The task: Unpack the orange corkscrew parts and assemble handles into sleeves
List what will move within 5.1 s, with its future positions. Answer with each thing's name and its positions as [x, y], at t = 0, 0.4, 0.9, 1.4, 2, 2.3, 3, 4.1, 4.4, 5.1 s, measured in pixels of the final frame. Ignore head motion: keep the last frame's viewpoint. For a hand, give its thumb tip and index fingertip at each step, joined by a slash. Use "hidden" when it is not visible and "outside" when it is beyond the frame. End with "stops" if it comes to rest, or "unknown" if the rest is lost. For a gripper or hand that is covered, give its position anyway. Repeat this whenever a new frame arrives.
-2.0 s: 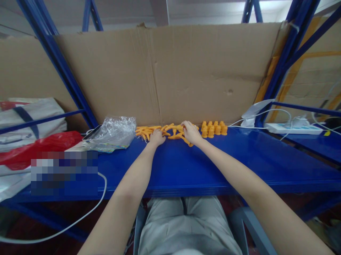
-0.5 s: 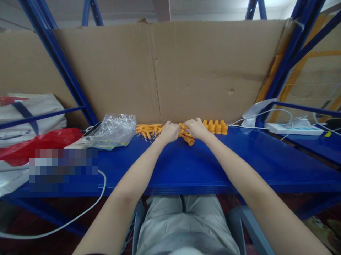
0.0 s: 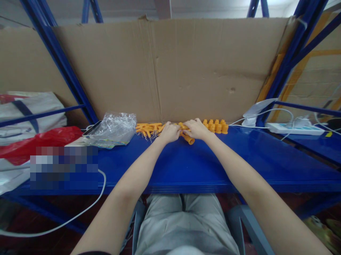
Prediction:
orange corkscrew handle: [177, 128] [178, 128] [177, 129] [177, 128] [165, 125] [166, 126] [162, 126] stops
orange corkscrew sleeve: [183, 126] [182, 126] [183, 126] [189, 121] [222, 129] [220, 132] [217, 124] [218, 130] stops
orange corkscrew sleeve: [189, 140] [189, 140] [189, 140] [189, 140] [189, 140] [189, 140] [189, 140] [192, 131] stops
left hand: [179, 130]/[180, 132] [179, 129]/[179, 131] [179, 131]/[178, 133] [181, 128]/[180, 131] [166, 124]/[167, 124] [165, 123]/[167, 123] [161, 126]/[159, 122] [185, 134]/[187, 133] [184, 134]/[186, 135] [185, 136]/[186, 136]
right hand: [183, 130]/[183, 127] [185, 127]/[183, 126] [185, 130]/[183, 126] [192, 120]/[187, 121] [218, 126]/[221, 128] [218, 131]/[220, 131] [213, 122]/[212, 120] [191, 134]/[189, 130] [190, 135]/[188, 131] [189, 136]/[188, 132]

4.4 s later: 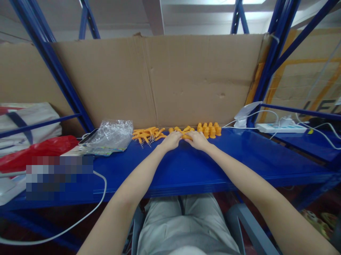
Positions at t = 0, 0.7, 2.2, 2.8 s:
orange corkscrew handle: [183, 137] [183, 138] [183, 136] [177, 141]
left hand: [180, 138]/[182, 139] [181, 140]/[183, 139] [187, 136]/[185, 139] [183, 134]/[187, 136]
right hand: [186, 139]/[184, 135] [185, 140]/[184, 136] [191, 132]/[187, 133] [193, 130]/[187, 131]

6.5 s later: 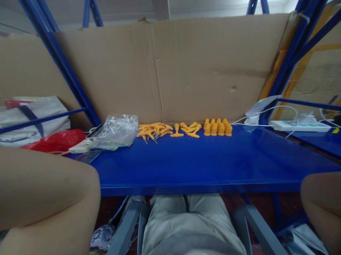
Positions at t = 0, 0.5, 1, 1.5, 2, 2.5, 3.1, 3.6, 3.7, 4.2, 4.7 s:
orange corkscrew handle: [177, 135] [177, 135] [177, 135] [177, 136] [177, 143] [182, 134] [187, 136] [187, 136] [187, 136] [187, 135] [184, 134]
orange corkscrew sleeve: [177, 127] [177, 127] [177, 127] [177, 127] [180, 133] [186, 130] [191, 135] stops

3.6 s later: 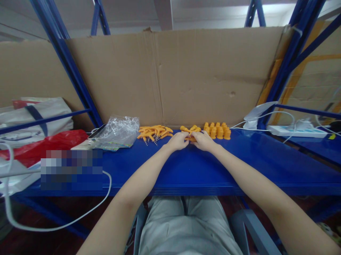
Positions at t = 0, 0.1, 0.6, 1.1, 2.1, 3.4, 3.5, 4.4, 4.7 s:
orange corkscrew handle: [187, 139] [187, 139] [186, 138] [184, 137] [180, 140] [164, 129] stops
orange corkscrew sleeve: [192, 139] [192, 139] [192, 138] [191, 137] [203, 130] [205, 137] [205, 137] [206, 134] [206, 134]
orange corkscrew handle: hidden hidden hidden hidden [192, 138] [192, 138] [192, 138] [182, 141] [183, 141]
orange corkscrew sleeve: hidden hidden hidden hidden hidden [196, 131] [196, 131] [190, 136] [190, 142]
left hand: [187, 141]/[189, 140] [186, 140]/[188, 140] [186, 141]/[189, 140] [188, 139]/[187, 141] [189, 138]/[187, 140] [167, 134]/[165, 129] [167, 135]/[165, 130] [182, 141]/[182, 142] [181, 143]/[181, 143]
right hand: [191, 141]/[189, 137] [191, 141]/[189, 138] [193, 141]/[190, 137] [192, 139]/[188, 137] [202, 132]/[199, 128] [204, 134]/[209, 129] [203, 130]/[206, 127] [187, 144]/[181, 145] [190, 142]/[186, 138]

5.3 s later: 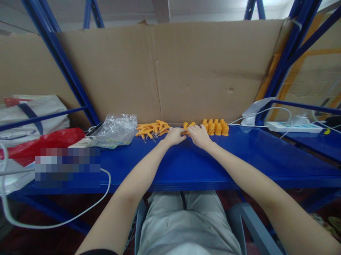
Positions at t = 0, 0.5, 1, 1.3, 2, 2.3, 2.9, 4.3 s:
orange corkscrew handle: [183, 134] [182, 134] [182, 135] [182, 135] [183, 136] [182, 133] [166, 123] [163, 123]
orange corkscrew sleeve: [188, 132] [188, 134] [188, 134] [188, 135] [188, 136] [188, 130] [212, 132] [209, 127]
left hand: [185, 136]/[186, 135] [184, 136]/[185, 136] [183, 137]/[183, 138] [185, 137]/[183, 139] [182, 137]/[183, 138] [185, 134]/[186, 136] [174, 125]/[174, 125] [172, 131]/[171, 121]
right hand: [189, 134]/[187, 132] [188, 135]/[186, 132] [187, 137]/[184, 132] [187, 136]/[185, 132] [187, 138]/[184, 136] [187, 131]/[185, 131] [211, 129]/[212, 125] [206, 124]/[207, 122]

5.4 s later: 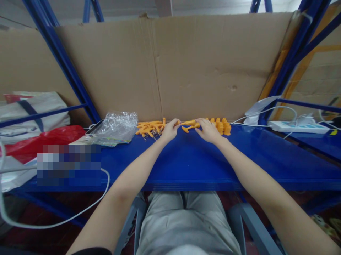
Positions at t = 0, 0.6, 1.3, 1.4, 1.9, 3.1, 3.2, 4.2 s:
orange corkscrew with sleeve: [187, 123] [191, 128] [190, 131] [190, 131] [191, 131] [191, 131] stops
left hand: [179, 124]/[181, 124] [187, 132]/[189, 132] [184, 133]/[188, 133] [185, 133]/[188, 135] [186, 134]/[189, 134] [188, 134]/[188, 135] [188, 133]/[189, 134] [186, 133]/[185, 133]
right hand: [196, 128]/[193, 120] [198, 131]/[195, 128] [191, 133]/[189, 131] [191, 133]/[190, 131] [191, 133]/[190, 130] [192, 133]/[190, 131] [191, 132]/[189, 131] [200, 129]/[199, 126]

